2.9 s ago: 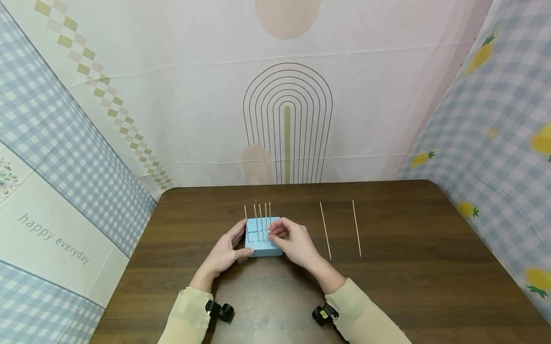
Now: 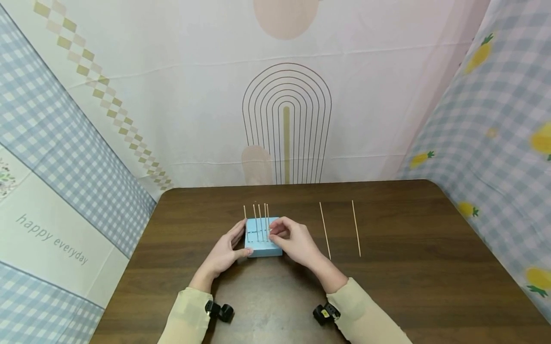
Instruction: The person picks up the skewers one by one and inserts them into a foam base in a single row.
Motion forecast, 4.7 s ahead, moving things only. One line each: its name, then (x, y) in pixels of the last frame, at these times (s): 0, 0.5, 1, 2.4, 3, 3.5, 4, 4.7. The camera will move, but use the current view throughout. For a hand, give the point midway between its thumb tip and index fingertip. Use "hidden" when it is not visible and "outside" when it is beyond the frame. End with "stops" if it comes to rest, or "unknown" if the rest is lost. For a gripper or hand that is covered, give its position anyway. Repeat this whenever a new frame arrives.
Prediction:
right hand: (272, 232) (287, 224) (318, 214) (356, 226) stops

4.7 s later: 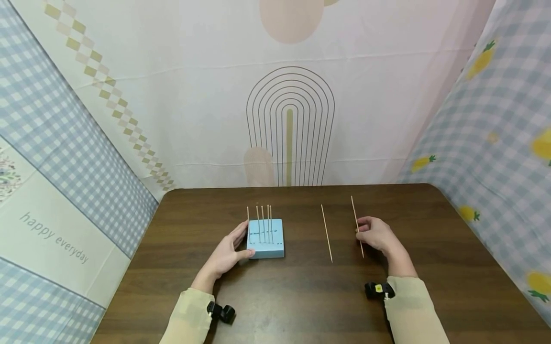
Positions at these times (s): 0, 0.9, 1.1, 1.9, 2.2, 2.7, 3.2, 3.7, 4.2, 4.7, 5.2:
wooden skewer: (357, 226) (347, 214) (346, 208) (314, 202) (294, 207) (284, 212) (281, 215) (277, 221) stops
right hand: (359, 228) (346, 219) (343, 214) (309, 216) (290, 221) (282, 226) (278, 230) (276, 234) (276, 236) stops

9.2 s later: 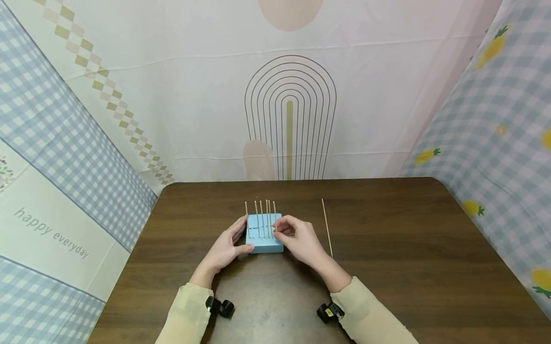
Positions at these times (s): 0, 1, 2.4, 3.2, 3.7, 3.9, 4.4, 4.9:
wooden skewer: (327, 227) (327, 227) (327, 227) (328, 229) (324, 231) (324, 231) (316, 219) (306, 198)
right hand: (276, 231) (276, 231) (322, 224) (329, 230) (330, 232) (329, 233) (318, 225) (304, 208)

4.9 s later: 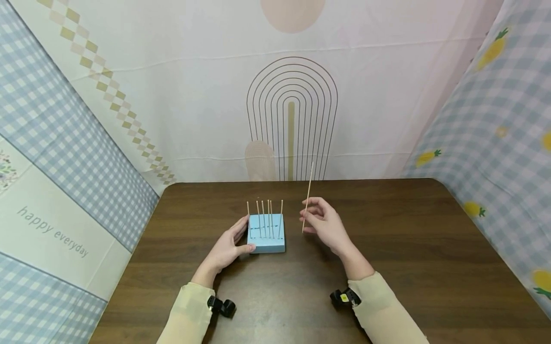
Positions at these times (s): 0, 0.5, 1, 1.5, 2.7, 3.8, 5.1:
wooden skewer: (307, 198) (301, 206) (292, 210) (289, 213) (284, 217) stops
right hand: (305, 208) (295, 217) (287, 226) (285, 228) (284, 229) stops

